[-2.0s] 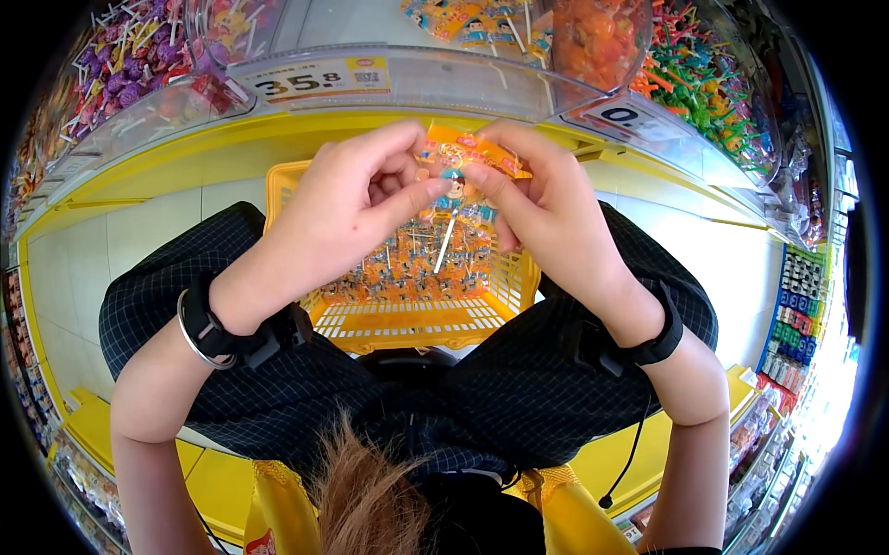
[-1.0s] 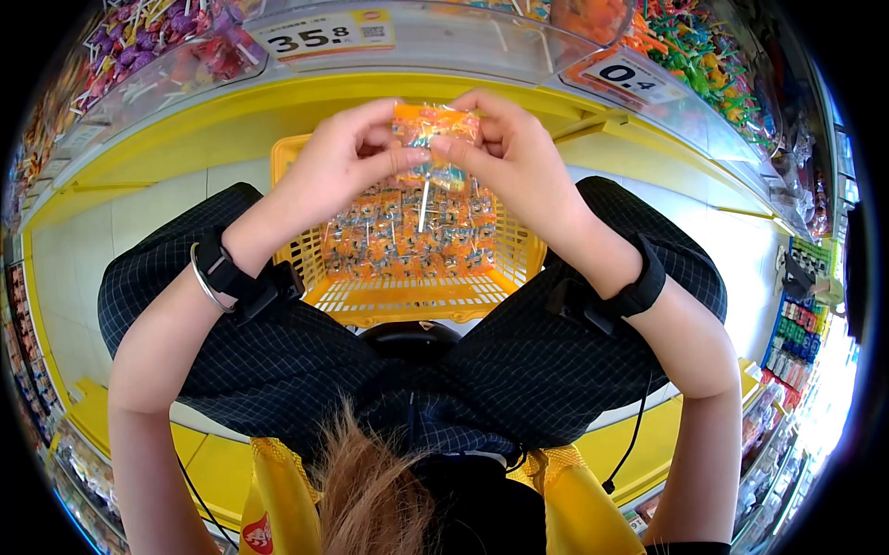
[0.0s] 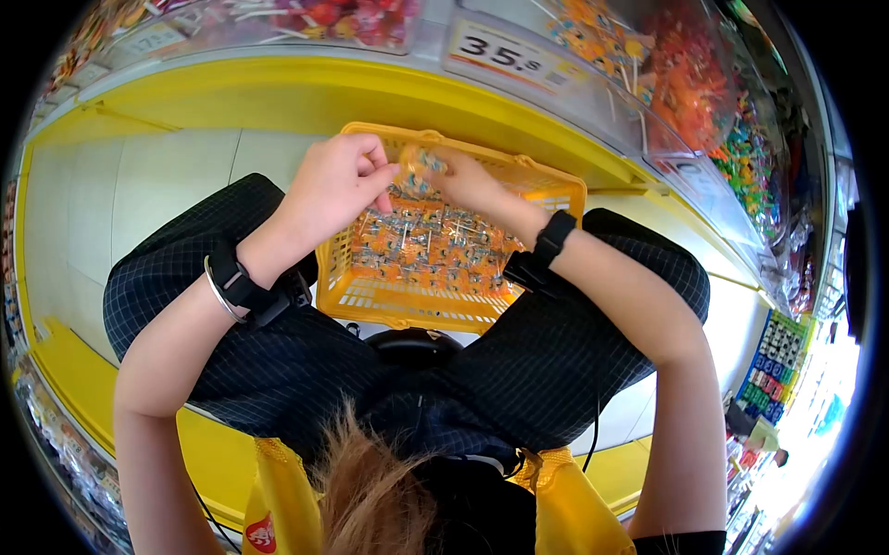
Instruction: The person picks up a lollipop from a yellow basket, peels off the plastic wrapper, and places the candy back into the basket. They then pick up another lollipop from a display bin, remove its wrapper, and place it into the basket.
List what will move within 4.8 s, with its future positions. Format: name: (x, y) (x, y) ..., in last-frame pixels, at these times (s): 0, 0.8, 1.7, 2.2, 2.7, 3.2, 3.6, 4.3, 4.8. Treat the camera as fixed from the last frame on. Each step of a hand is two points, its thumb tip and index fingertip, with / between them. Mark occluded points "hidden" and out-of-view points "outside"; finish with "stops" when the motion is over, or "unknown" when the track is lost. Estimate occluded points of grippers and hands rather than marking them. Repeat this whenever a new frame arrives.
orange cartoon-wrapped lollipop: hidden hidden hidden hidden hidden (597, 48) (585, 49) (680, 4) (612, 150)
left hand: (404, 166)/(385, 174) (341, 103)/(317, 121) (365, 89)/(339, 105) (550, 145)/(534, 144) (622, 54)/(634, 46) (582, 42)/(583, 31) (585, 49)/(590, 34) (660, 30)/(672, 19) (609, 157)/(632, 111)
right hand: (422, 180)/(420, 168) (410, 246)/(413, 230) (391, 244)/(391, 227) (434, 174)/(425, 133) (671, 96)/(661, 87) (601, 67)/(598, 41) (597, 71)/(591, 46) (696, 41)/(688, 16) (618, 153)/(573, 133)

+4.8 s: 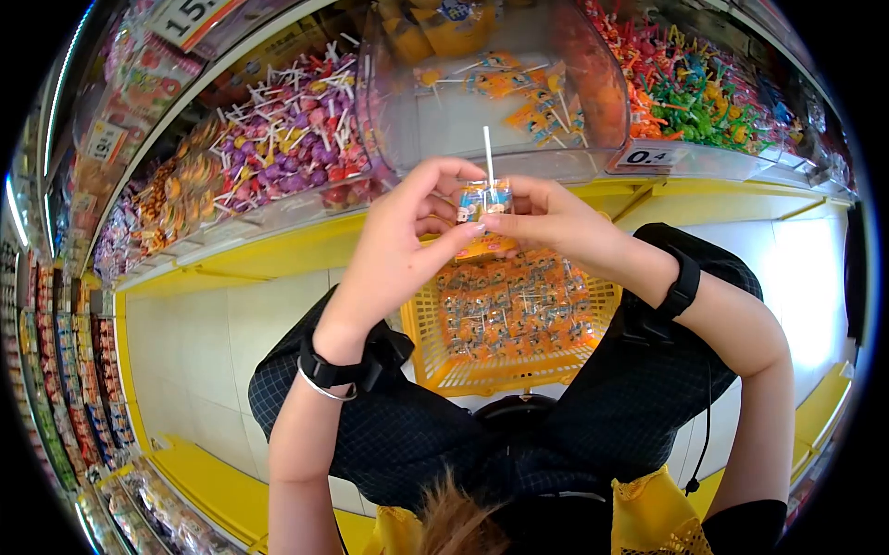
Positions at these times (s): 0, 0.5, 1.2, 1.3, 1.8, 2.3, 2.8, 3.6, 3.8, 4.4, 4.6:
orange cartoon-wrapped lollipop: (485, 211) (496, 225) (513, 243) (515, 243) (511, 246) (506, 257) (509, 248) (527, 270) (528, 279) (529, 298) (530, 299)
left hand: (477, 219)/(476, 184) (482, 241)/(466, 235) (485, 229)/(488, 224) (488, 228)/(492, 224) (491, 226)/(500, 235) (507, 256)/(491, 262) (516, 243)/(510, 245) (525, 252)/(530, 236) (519, 257)/(526, 238) (512, 286)/(523, 262) (512, 285)/(524, 259)
right hand: (484, 211)/(473, 211) (504, 220)/(515, 211) (515, 242)/(519, 226) (514, 240)/(518, 225) (512, 237)/(516, 225) (505, 255)/(511, 241) (506, 248)/(513, 238) (513, 222)/(523, 244) (508, 234)/(529, 247) (505, 250)/(536, 266) (506, 246)/(524, 274)

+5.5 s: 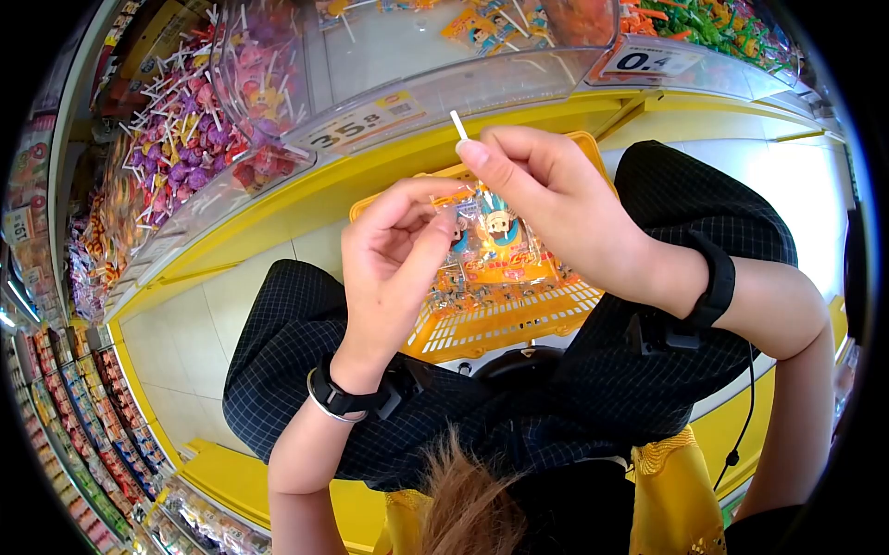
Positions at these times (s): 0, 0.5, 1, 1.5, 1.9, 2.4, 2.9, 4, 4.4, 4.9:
orange cartoon-wrapped lollipop: (492, 233) (480, 236) (489, 224) (485, 216) (456, 227) (452, 229) (453, 226) (453, 238) (401, 230) (447, 231)
left hand: (452, 214)/(463, 185) (427, 213)/(451, 186) (455, 225)/(468, 175) (442, 208)/(457, 177) (416, 196)/(421, 178) (416, 198)/(420, 179) (405, 207)/(409, 193) (407, 227)/(411, 218) (360, 223)/(361, 212) (399, 214)/(400, 203)
right hand: (468, 148)/(504, 192) (464, 150)/(509, 191) (471, 140)/(512, 180) (473, 140)/(511, 180) (457, 186)/(466, 182) (479, 211)/(481, 196) (474, 186)/(487, 168) (467, 200)/(478, 181) (476, 168)/(462, 169) (477, 193)/(472, 185)

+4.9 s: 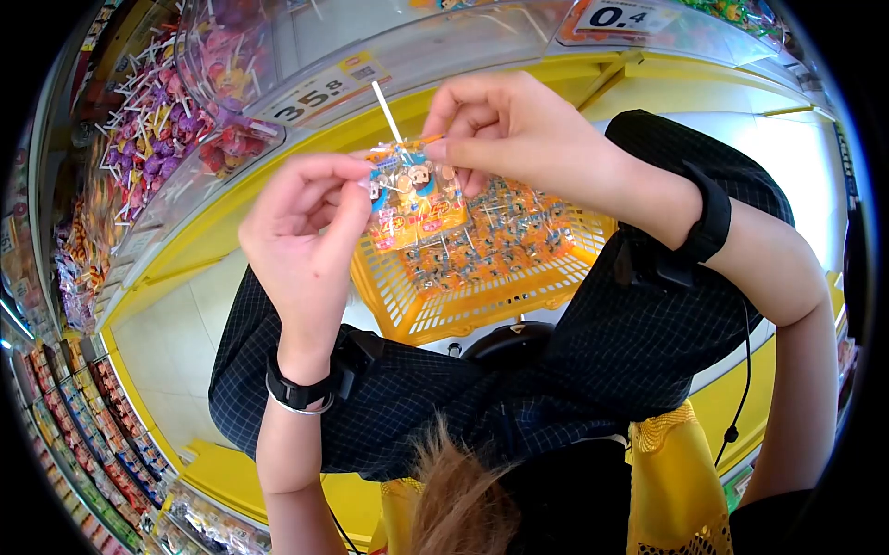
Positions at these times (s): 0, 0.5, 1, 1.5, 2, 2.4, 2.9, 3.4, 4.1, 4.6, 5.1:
orange cartoon-wrapped lollipop: (413, 193) (413, 180) (437, 192) (438, 260) (448, 214) (438, 232) hidden hidden hidden hidden hidden
left hand: (359, 178)/(360, 166) (364, 160)/(364, 147) (418, 177)/(383, 124) (424, 231)/(422, 211) (308, 243)/(300, 220) (268, 284)/(268, 263) (277, 287)/(277, 271) (299, 261)/(301, 244) (243, 147)/(245, 121) (249, 124)/(253, 100) (239, 155)/(240, 132)
right hand: (443, 150)/(438, 144) (444, 136)/(434, 136) (465, 162)/(482, 153) (451, 235)/(442, 208) (457, 215)/(460, 208) (438, 232)/(444, 231) (440, 234)/(461, 229) (417, 226)/(436, 213) (274, 76)/(283, 55) (437, 14)/outside outside

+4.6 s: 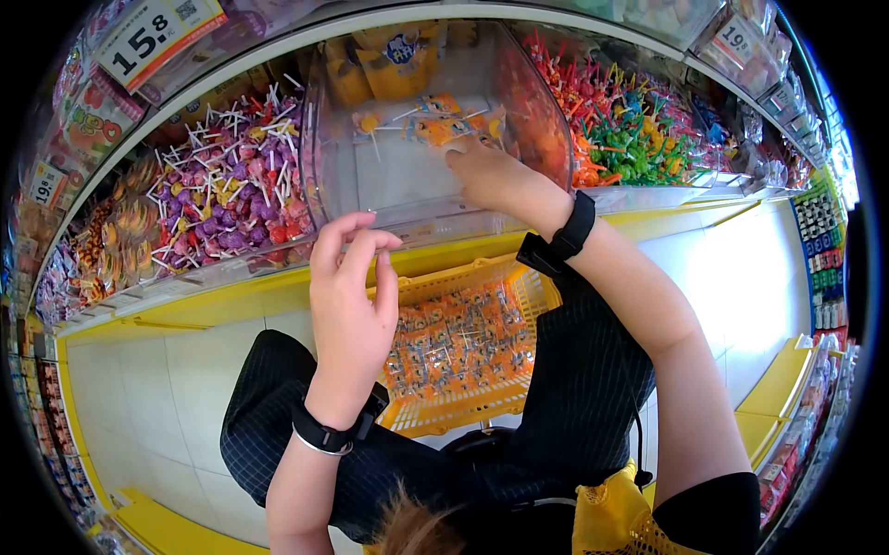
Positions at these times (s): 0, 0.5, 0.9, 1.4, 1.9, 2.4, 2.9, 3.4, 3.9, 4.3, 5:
orange cartoon-wrapped lollipop: (469, 173) (456, 170) (420, 196) (431, 294) (445, 302) (442, 316) (405, 312) (383, 302) (377, 270) (382, 274) (400, 273)
left hand: (380, 256)/(390, 244) (368, 273)/(378, 261) (395, 302)/(411, 276) (457, 319)/(434, 247) (431, 284)/(444, 266) (440, 298)/(446, 278) (397, 287)/(406, 266) (353, 279)/(376, 248) (335, 235)/(384, 225) (354, 239)/(383, 253) (376, 252)/(396, 250)
right hand: (470, 187)/(462, 162) (449, 164)/(448, 157) (445, 203)/(419, 177) (464, 320)/(437, 295) (485, 313)/(466, 271) (460, 328)/(451, 328) (418, 326)/(410, 325) (396, 313)/(389, 319) (410, 299)/(406, 319) (410, 296)/(416, 315) (433, 302)/(434, 319)

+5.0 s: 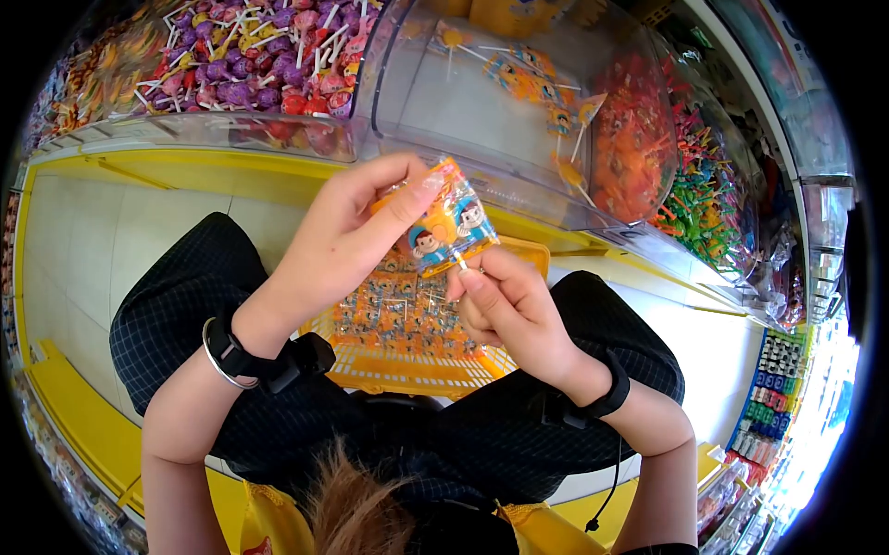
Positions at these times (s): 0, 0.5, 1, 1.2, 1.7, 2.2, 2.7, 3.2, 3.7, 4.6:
orange cartoon-wrapped lollipop: (440, 221) (438, 238) (438, 213) (450, 238) (428, 278) (408, 292) hidden hidden hidden hidden
left hand: (432, 181)/(450, 189) (439, 196)/(434, 206) (430, 169)/(434, 186) (446, 200)/(445, 216) (420, 250)/(421, 246) (400, 257)/(387, 247) (372, 262)/(361, 256) (352, 247)/(344, 240) (400, 238)/(391, 225) (416, 162)/(433, 153)
right hand: (466, 275)/(456, 296) (465, 283)/(467, 306) (469, 270)/(460, 287) (470, 255)/(447, 245) (443, 270)/(444, 285) (415, 287)/(426, 296) (408, 295)/(417, 298) (400, 296)/(418, 296) (380, 263)/(380, 255) (554, 112)/(558, 105)

